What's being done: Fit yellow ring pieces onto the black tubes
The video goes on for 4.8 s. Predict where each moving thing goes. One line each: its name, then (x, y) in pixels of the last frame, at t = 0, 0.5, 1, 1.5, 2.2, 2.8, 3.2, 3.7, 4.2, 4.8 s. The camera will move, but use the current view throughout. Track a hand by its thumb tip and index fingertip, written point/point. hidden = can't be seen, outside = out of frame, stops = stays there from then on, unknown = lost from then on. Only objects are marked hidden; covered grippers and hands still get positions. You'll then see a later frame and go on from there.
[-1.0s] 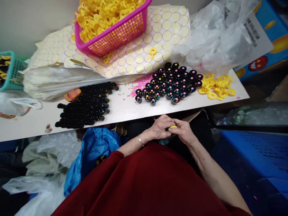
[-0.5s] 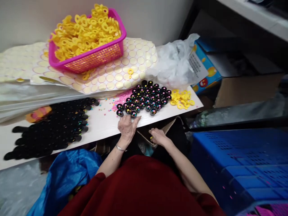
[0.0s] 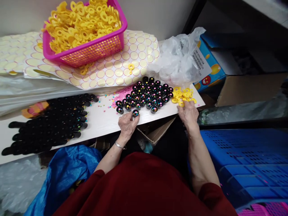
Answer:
black tube: (135, 113) (144, 118) (141, 119) (143, 118) (142, 119) (143, 126) (152, 133) (153, 133) hidden hidden
yellow ring piece: (181, 103) (151, 117) (143, 117) (146, 116) (145, 116) (145, 122) (154, 129) (154, 131) hidden hidden
black tube: (120, 110) (120, 110) (120, 110) (120, 110) (120, 110) (120, 110) (120, 110) (120, 110) (121, 109) (143, 115)
left hand: (138, 114)/(134, 119) (146, 119)/(141, 121) (142, 120)/(143, 119) (144, 113)/(146, 115) (144, 112)/(145, 114) (149, 126)/(148, 121) (153, 131)/(154, 131) (138, 127)/(142, 126) (125, 110)/(119, 107) (146, 115)/(143, 111)
right hand: (179, 105)/(182, 102) (150, 120)/(151, 115) (143, 119)/(143, 117) (145, 121)/(148, 120) (144, 112)/(145, 115) (152, 118)/(146, 120) (150, 132)/(148, 125) (149, 132)/(150, 128) unknown

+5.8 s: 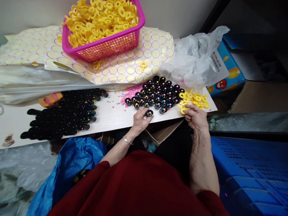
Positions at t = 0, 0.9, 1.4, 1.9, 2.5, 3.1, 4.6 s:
yellow ring piece: (184, 108) (149, 113) (147, 110) (149, 116) stops
left hand: (152, 116)/(150, 109) (149, 116)/(150, 115) (150, 112)/(150, 114) (150, 111)/(151, 115) (150, 110)/(150, 113) stops
right hand: (183, 110)/(186, 108) (149, 118)/(149, 116) (149, 116)/(148, 113) (151, 112)/(150, 111) (151, 111)/(150, 112) stops

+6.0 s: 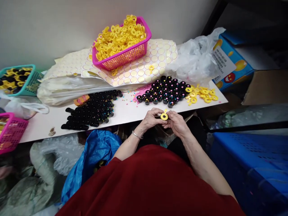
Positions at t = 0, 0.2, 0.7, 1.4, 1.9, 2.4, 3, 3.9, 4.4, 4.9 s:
black tube: (164, 118) (172, 126) (177, 132) (179, 137) (172, 127) hidden hidden hidden hidden hidden
yellow ring piece: (164, 116) (173, 124) (180, 132) (182, 137) (172, 125) hidden hidden hidden hidden hidden
black tube: (140, 98) (140, 98) (140, 98) (140, 98) (140, 98) (139, 97) (159, 108) stops
yellow ring piece: hidden hidden hidden hidden hidden hidden (193, 99) (162, 119) (160, 107) (160, 107)
left hand: (167, 122)/(165, 114) (173, 132)/(175, 122) (181, 140)/(185, 130) (184, 144)/(187, 136) (150, 111)/(148, 106) (142, 98)/(139, 96) (163, 110)/(160, 105) (163, 116)/(163, 115) (157, 106)/(155, 106) (159, 105)/(161, 106)
right hand: (167, 112)/(166, 114) (170, 128)/(169, 123) (192, 125)/(178, 127) (182, 136)/(175, 127) (171, 128)/(167, 123) unknown

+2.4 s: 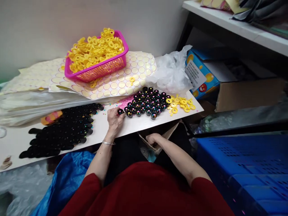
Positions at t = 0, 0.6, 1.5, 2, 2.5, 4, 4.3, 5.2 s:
black tube: (120, 112) (141, 123) (140, 123) (140, 123) (140, 124) (140, 124) (140, 124) hidden
yellow ring piece: hidden (173, 111) (143, 136) (142, 122) stops
left hand: (124, 113)/(121, 110) (145, 124)/(142, 119) (143, 134)/(144, 131) (137, 122)/(137, 121) (140, 119)/(142, 120) (141, 117)/(142, 120) (140, 117)/(143, 118) (140, 128)/(142, 124)

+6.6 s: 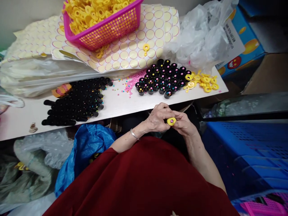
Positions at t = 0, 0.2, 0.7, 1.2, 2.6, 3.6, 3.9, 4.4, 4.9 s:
black tube: (170, 122) (172, 125) (162, 121) hidden hidden hidden hidden hidden hidden
yellow ring piece: (171, 121) (173, 124) (162, 120) hidden hidden hidden hidden hidden hidden
black tube: (141, 91) (141, 91) (141, 91) (141, 92) (153, 98) (153, 98) (154, 98) (155, 98) (155, 103)
yellow ring piece: hidden hidden hidden hidden (162, 105) (154, 97) (155, 96) (156, 97) (155, 101)
left hand: (171, 123)/(174, 123) (174, 125)/(175, 126) (155, 107)/(155, 104) (144, 93)/(141, 92) (164, 105)/(166, 110) (148, 96)/(149, 98) (151, 92)/(153, 98) (154, 91)/(155, 99) (155, 94)/(155, 101)
right hand: (173, 123)/(167, 115) (171, 126)/(168, 116) (161, 120)/(159, 113) (168, 118)/(163, 118) (163, 112)/(161, 111) (152, 98)/(156, 97) (151, 98)/(156, 97) (155, 102)/(160, 94) (157, 95)/(157, 101)

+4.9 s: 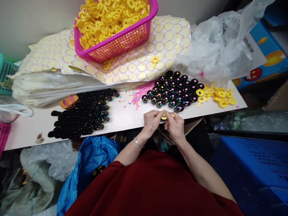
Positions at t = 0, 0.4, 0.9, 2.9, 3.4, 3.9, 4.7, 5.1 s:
black tube: (144, 98) (144, 98) (144, 98) (143, 97) (158, 113) (162, 113) (161, 114) (161, 115)
yellow ring piece: hidden hidden hidden (198, 98) (199, 98) (198, 98) (164, 111) (164, 111)
left hand: (165, 110)/(164, 117) (165, 110)/(164, 115) (169, 123)/(165, 114) (147, 99)/(142, 95) (161, 115)/(158, 110) (165, 115)/(162, 110) (161, 116)/(163, 111) (159, 112)/(162, 110)
right hand: (166, 111)/(166, 116) (165, 111)/(165, 115) (173, 113)/(165, 115) (171, 131)/(166, 128) (200, 100)/(204, 98) (197, 100)/(198, 99) (162, 116)/(163, 111) (162, 115)/(161, 112)

